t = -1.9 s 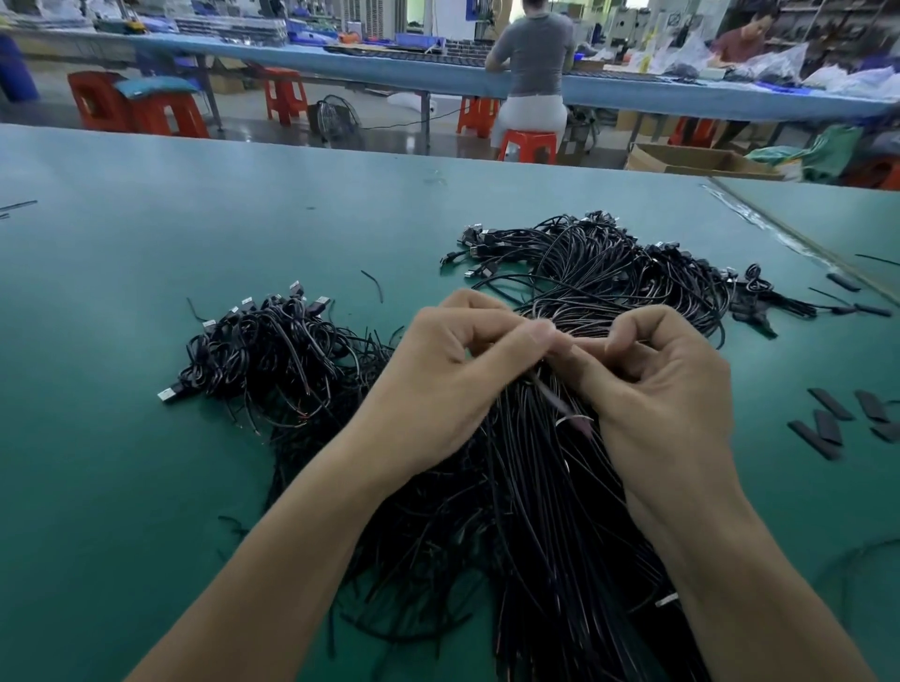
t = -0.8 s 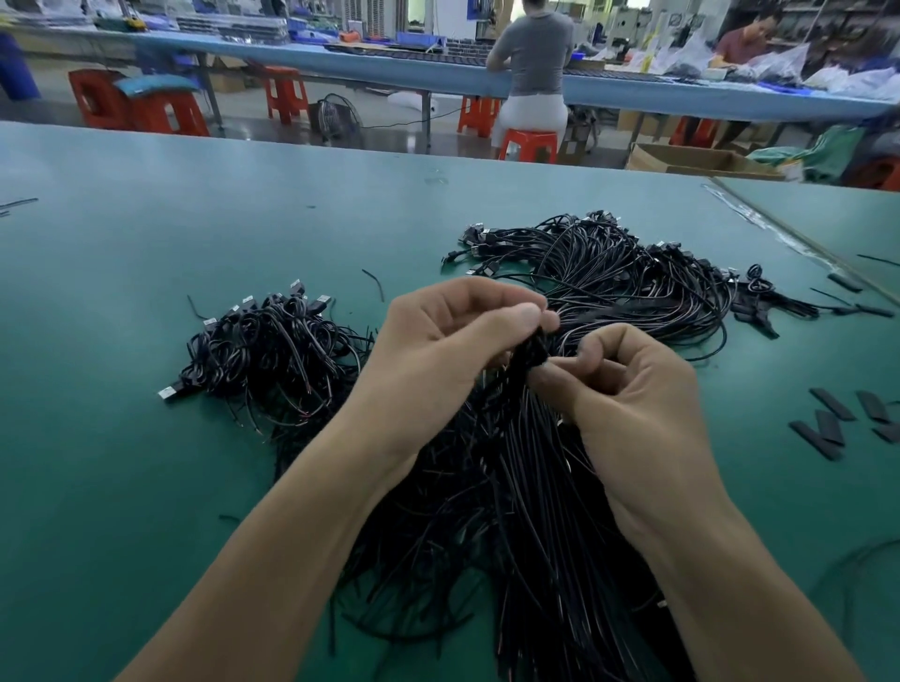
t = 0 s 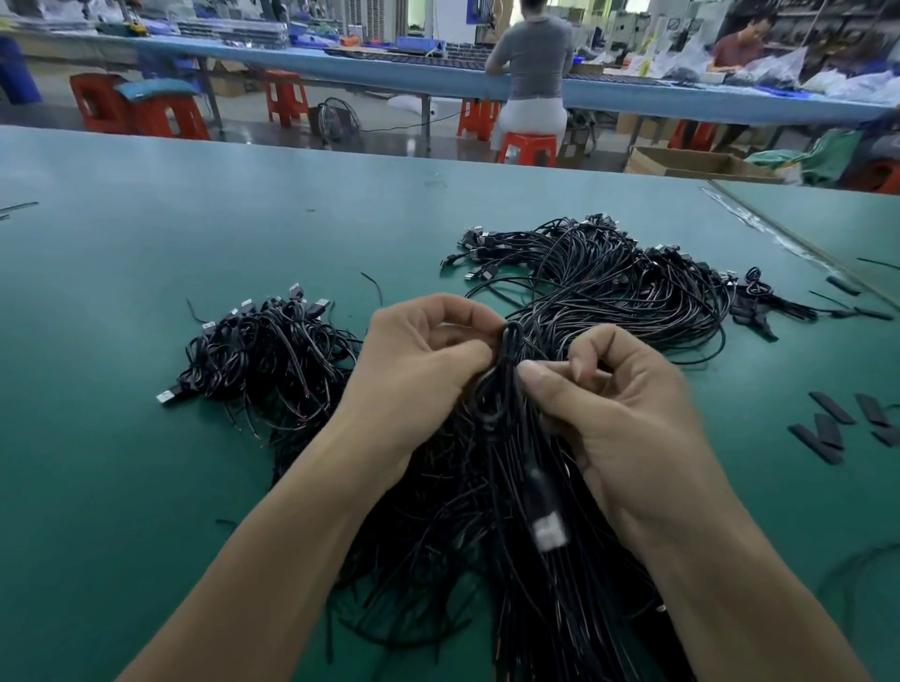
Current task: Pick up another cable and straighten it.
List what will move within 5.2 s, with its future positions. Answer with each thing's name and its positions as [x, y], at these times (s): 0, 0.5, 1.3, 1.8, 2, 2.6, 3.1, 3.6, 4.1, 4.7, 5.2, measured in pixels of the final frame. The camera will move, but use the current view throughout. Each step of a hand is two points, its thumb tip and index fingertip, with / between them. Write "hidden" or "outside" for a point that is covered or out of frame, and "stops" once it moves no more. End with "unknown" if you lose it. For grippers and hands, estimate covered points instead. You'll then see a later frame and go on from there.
black USB cable: [499, 377] [543, 367] [540, 352] [543, 350] [543, 346] [491, 344] [295, 308] hidden hidden hidden hidden
black USB cable: hidden hidden hidden hidden hidden hidden hidden hidden [510, 407] [511, 299] [594, 321]
left hand: [502, 363]/[509, 335] [574, 388]/[554, 356] [522, 372]/[540, 347] [565, 361]/[545, 316] [557, 381]/[537, 298] [460, 325]/[495, 313] [322, 358]/[322, 356] [405, 345]/[438, 332] [455, 378]/[501, 342] [444, 290]/[450, 290] [596, 362]/[562, 460]
right hand: [512, 370]/[584, 375] [546, 355]/[620, 363] [531, 372]/[592, 372] [537, 374]/[603, 374] [537, 368]/[602, 376] [533, 367]/[551, 346] [504, 424]/[521, 440] [446, 455]/[487, 463] [519, 417]/[517, 431] [580, 347]/[574, 368] [658, 299]/[623, 301]

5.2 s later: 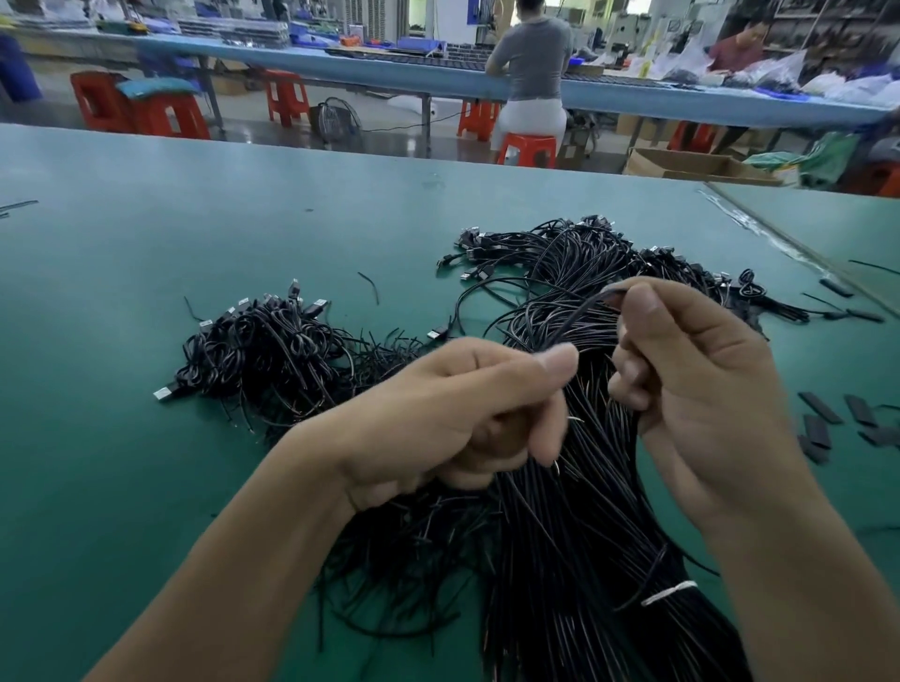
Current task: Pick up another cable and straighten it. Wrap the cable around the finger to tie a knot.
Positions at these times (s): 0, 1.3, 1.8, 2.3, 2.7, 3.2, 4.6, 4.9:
black USB cable: [577, 321] [464, 354] [497, 354] [477, 356] [498, 392] [512, 424] [437, 308] [393, 295]
left hand: [578, 361]/[544, 454] [457, 276]/[505, 277] [521, 300]/[492, 386] [476, 288]/[509, 311] [521, 314]/[509, 434] [536, 333]/[534, 424] [438, 284]/[433, 343] [382, 275]/[389, 328]
right hand: [639, 300]/[607, 302] [485, 399]/[503, 442] [546, 325]/[545, 350] [476, 400]/[492, 443] [497, 382]/[520, 390] [528, 382]/[540, 380] [426, 518]/[407, 480] [419, 529]/[394, 517]

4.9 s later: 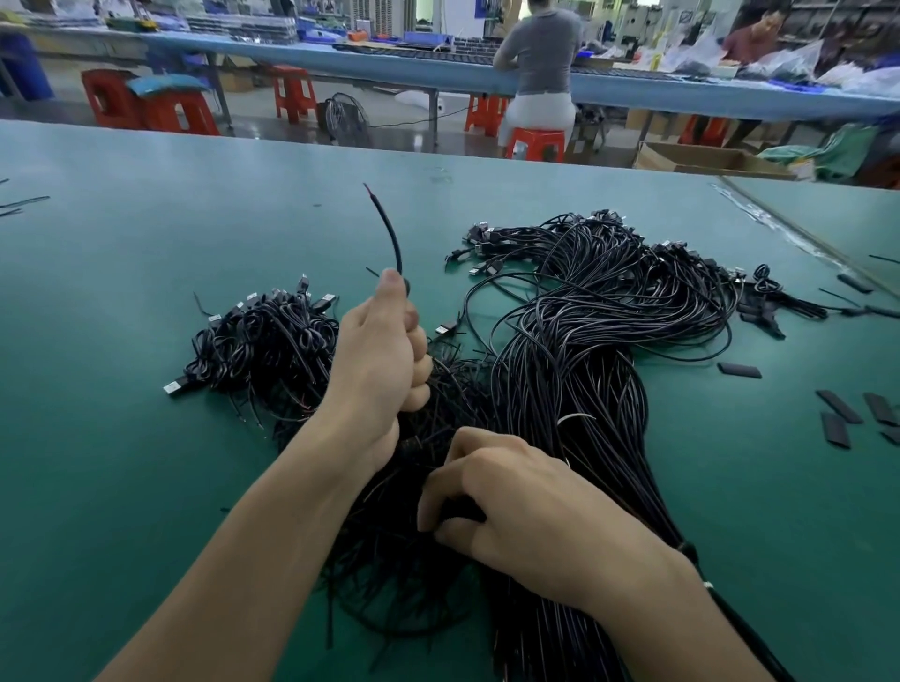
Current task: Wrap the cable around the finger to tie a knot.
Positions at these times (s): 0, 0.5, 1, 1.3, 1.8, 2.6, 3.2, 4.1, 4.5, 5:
black USB cable: [402, 288] [392, 289] [430, 298] [543, 356] [503, 324] [536, 410] [546, 335] [528, 338] [531, 354] [544, 347]
black twist tie: hidden [449, 437] [539, 337] [566, 330] [459, 293] [531, 400] [561, 332] [538, 358] [546, 358] [554, 356]
left hand: [391, 268]/[399, 322] [377, 270]/[393, 319] [417, 246]/[448, 329] [538, 309]/[542, 394] [488, 271]/[516, 352] [575, 504]/[558, 454] [569, 330]/[575, 337] [560, 380]/[529, 341] [533, 358]/[532, 348] [555, 387]/[550, 308]
right hand: [429, 526]/[403, 513] [444, 441]/[447, 440] [540, 339]/[536, 328] [585, 308]/[584, 294] [497, 380]/[491, 365] [530, 407]/[516, 371] [562, 331]/[584, 322] [538, 352]/[580, 350] [535, 354]/[559, 356] [551, 353]/[594, 359]

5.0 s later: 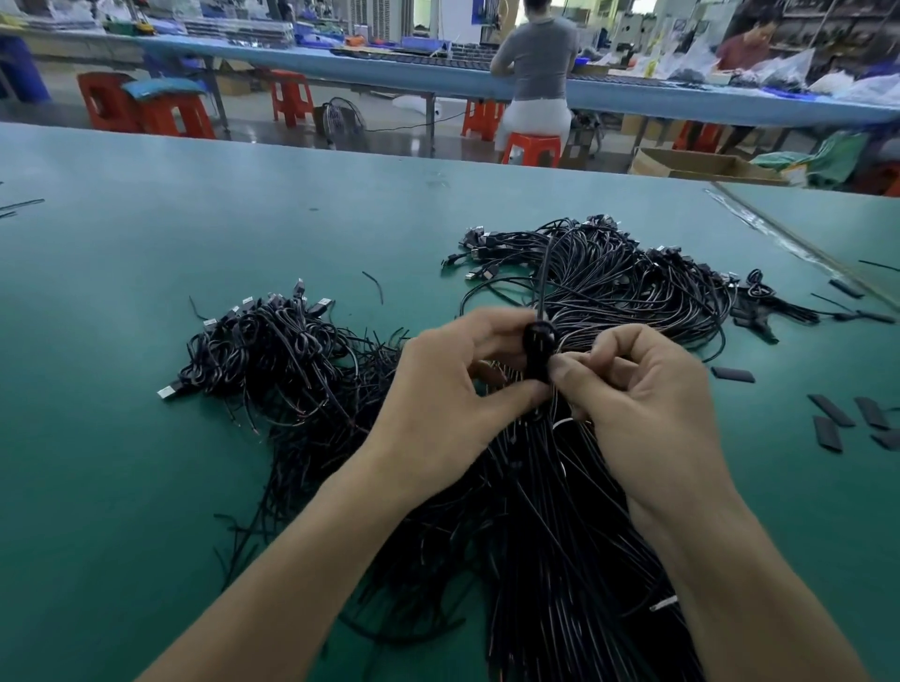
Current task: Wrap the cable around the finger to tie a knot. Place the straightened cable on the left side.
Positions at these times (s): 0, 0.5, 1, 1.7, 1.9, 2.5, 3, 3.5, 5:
black USB cable: [539, 352] [538, 372] [525, 347] [539, 343] [533, 356] [535, 367] [515, 349] [309, 313] hidden
black twist tie: [548, 361] [548, 346] [531, 364] [546, 354] [540, 367] [547, 358] [530, 364] hidden hidden
left hand: [549, 392]/[545, 313] [532, 362]/[538, 361] [541, 376]/[536, 360] [558, 366]/[533, 340] [523, 377]/[519, 299] [506, 350]/[543, 338] [533, 376]/[507, 342] [321, 308]/[311, 287] [479, 405]/[498, 382]
right hand: [546, 358]/[588, 364] [554, 337]/[614, 344] [533, 360]/[569, 364] [548, 354]/[585, 369] [537, 360]/[588, 368] [558, 359]/[599, 358] [520, 372]/[564, 371] [557, 394]/[554, 391] [469, 486]/[454, 395]

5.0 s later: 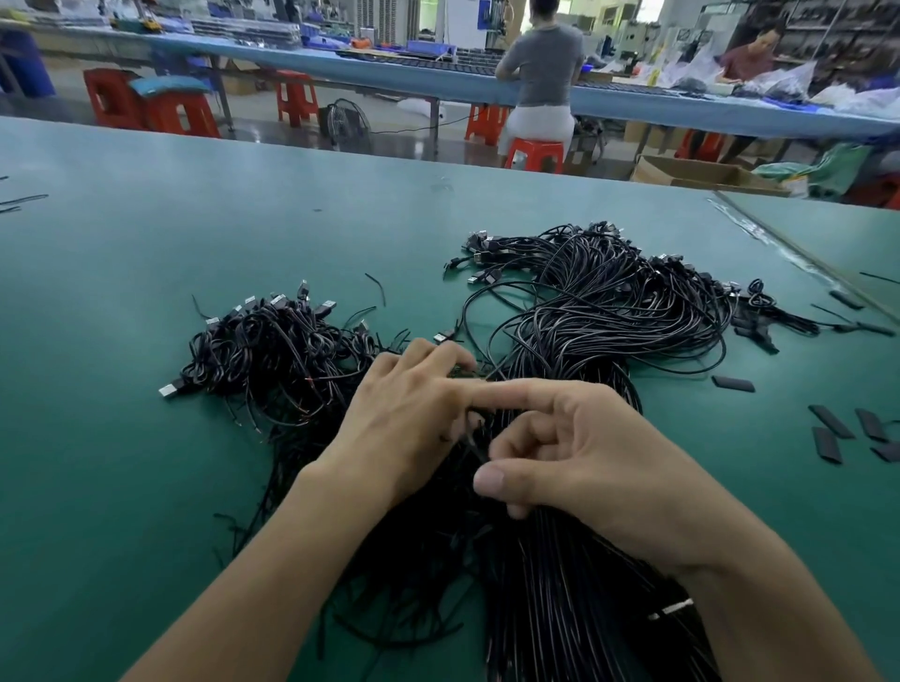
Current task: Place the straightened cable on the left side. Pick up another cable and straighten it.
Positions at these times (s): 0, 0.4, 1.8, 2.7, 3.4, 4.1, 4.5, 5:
black USB cable: [474, 439] [444, 391] [583, 456] [539, 344] [565, 377] [496, 397] [502, 402] [492, 367]
left hand: [481, 409]/[500, 387] [418, 298]/[437, 329] [579, 446]/[568, 396] [511, 316]/[459, 343] [598, 384]/[569, 481] [514, 330]/[556, 385] [542, 332]/[534, 440] [489, 289]/[544, 290]
right hand: [471, 491]/[457, 399] [492, 456]/[488, 454] [561, 367]/[542, 375] [638, 380]/[603, 368] [576, 332]/[562, 351] [498, 391]/[496, 412] [534, 353]/[537, 368] [505, 396]/[512, 437]

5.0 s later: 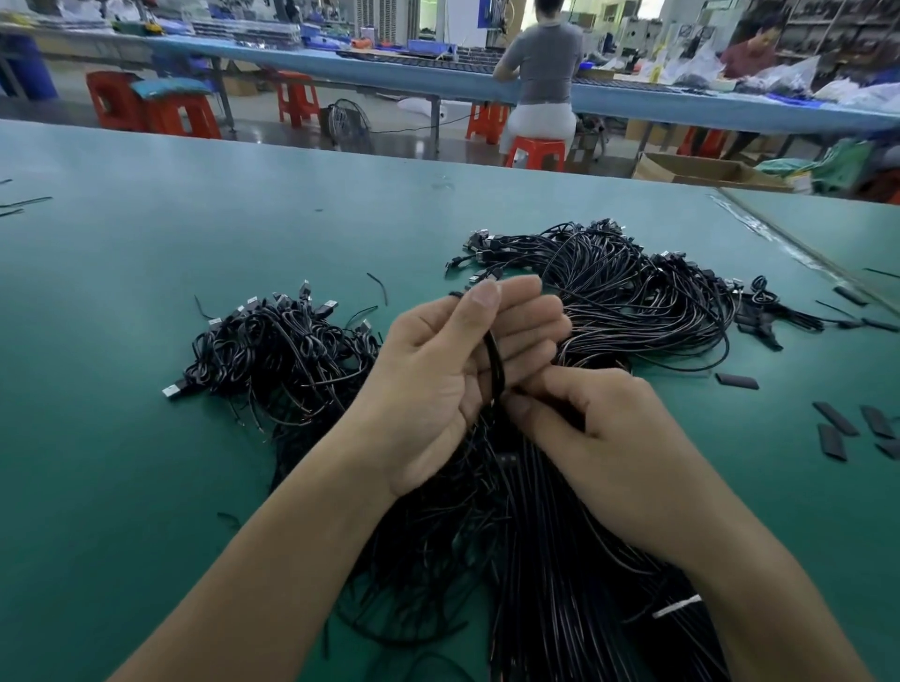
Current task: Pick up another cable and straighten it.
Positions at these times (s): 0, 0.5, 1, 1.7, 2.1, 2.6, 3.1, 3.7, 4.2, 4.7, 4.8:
black USB cable: [494, 366] [491, 434] [481, 367] [501, 403] [506, 433] [512, 360] [418, 322] [452, 324] [535, 362] [549, 387] [543, 388]
black twist tie: hidden hidden hidden hidden hidden hidden hidden [518, 396] [546, 345] [507, 344] [488, 349]
left hand: [490, 287]/[545, 288] [552, 367]/[567, 461] [481, 287]/[533, 299] [549, 336]/[520, 423] [546, 338]/[530, 418] [543, 374]/[519, 392] [450, 285]/[438, 340] [454, 290]/[462, 344] [527, 320]/[543, 349] [557, 347]/[595, 311] [545, 333]/[605, 319]
right hand: [506, 395]/[514, 436] [517, 406]/[554, 397] [488, 397]/[480, 434] [525, 374]/[549, 387] [537, 375]/[551, 380] [554, 334]/[550, 344] [457, 495]/[460, 474] [526, 394]/[519, 406] [536, 353]/[530, 348] [559, 371]/[529, 365] [553, 374]/[532, 376]

